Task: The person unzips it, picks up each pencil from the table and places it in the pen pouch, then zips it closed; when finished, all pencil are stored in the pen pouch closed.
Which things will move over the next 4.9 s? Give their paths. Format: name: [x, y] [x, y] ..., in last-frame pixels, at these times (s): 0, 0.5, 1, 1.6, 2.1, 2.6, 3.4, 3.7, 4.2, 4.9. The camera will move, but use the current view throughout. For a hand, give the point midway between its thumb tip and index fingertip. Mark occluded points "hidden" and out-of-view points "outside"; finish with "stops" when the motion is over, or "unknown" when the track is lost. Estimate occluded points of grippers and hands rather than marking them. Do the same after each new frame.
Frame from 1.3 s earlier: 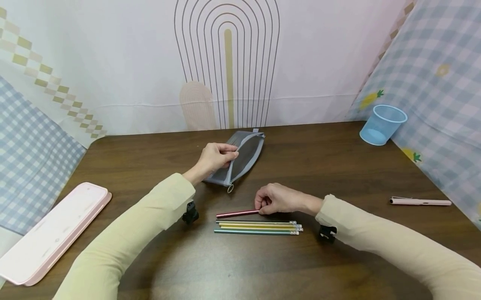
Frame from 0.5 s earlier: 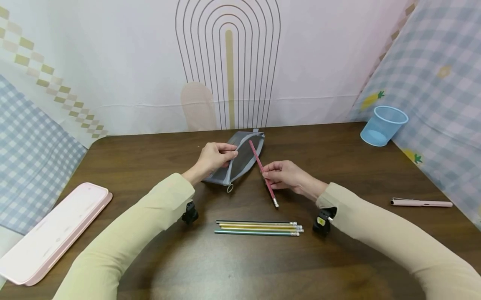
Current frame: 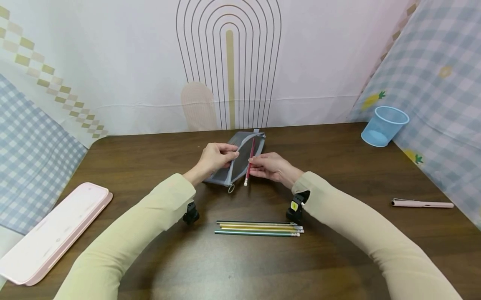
black pencil: [256, 223] [256, 223] [256, 223] [256, 223] [257, 219] [258, 218] [270, 176] [266, 173] [252, 163] [245, 156]
right hand: [251, 161] [245, 156] [251, 175] [262, 215] [262, 216] [264, 218] [272, 179] [267, 173] [254, 162] [243, 159]

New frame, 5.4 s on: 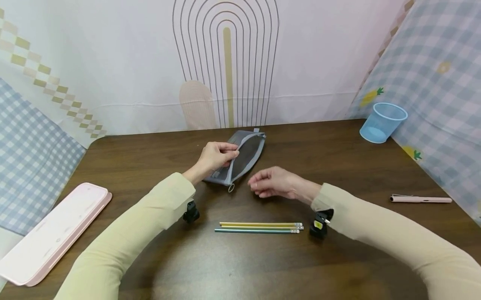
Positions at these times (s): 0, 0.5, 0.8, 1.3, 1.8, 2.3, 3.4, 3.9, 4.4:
yellow pencil: [261, 224] [261, 224] [261, 224] [260, 221] [260, 217] [262, 200] [247, 160] [242, 159] [242, 156]
right hand: [252, 186] [260, 216] [261, 220] [262, 220] [262, 217] [265, 202] [248, 158] [243, 156] [243, 158]

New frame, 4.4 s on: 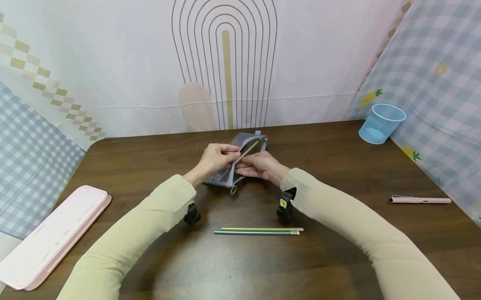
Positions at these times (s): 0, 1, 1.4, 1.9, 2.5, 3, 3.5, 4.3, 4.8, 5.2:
yellow pencil: [262, 229] [262, 229] [261, 225] [264, 215] [271, 181] [254, 166] [245, 157] hidden hidden hidden
right hand: [242, 160] [258, 225] [259, 222] [262, 215] [269, 176] [256, 159] [246, 156] [254, 205] [255, 227] [257, 232]

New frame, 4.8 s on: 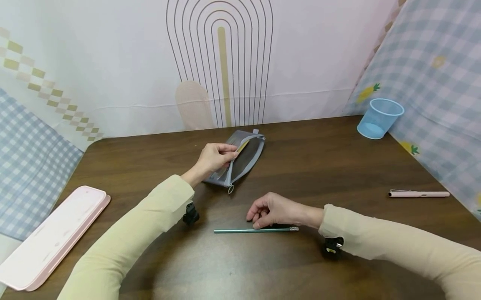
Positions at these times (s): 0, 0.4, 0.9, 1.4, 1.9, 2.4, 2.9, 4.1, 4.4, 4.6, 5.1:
teal green pencil: [256, 231] [255, 231] [256, 227] [262, 191] [258, 171] [244, 160] hidden hidden hidden hidden hidden
left hand: [239, 151] [239, 152] [238, 152] [237, 152] [237, 152] [237, 152] [238, 151] [235, 159] [235, 164] [235, 166] [211, 160]
right hand: [254, 224] [256, 230] [257, 226] [262, 191] [258, 166] [248, 155] [248, 157] [270, 151] [273, 153] [273, 153] [279, 152]

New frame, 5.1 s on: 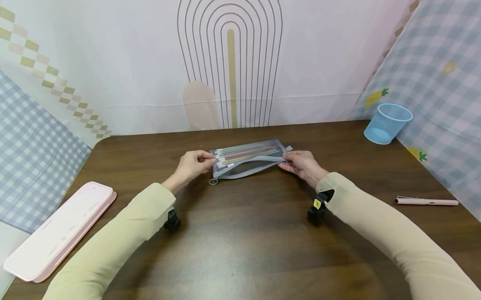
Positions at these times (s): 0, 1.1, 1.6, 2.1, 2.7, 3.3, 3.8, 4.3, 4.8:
right hand: [285, 154] [297, 148] [231, 177] [223, 181] [229, 178] [251, 168] [278, 163] [297, 163] [301, 162]

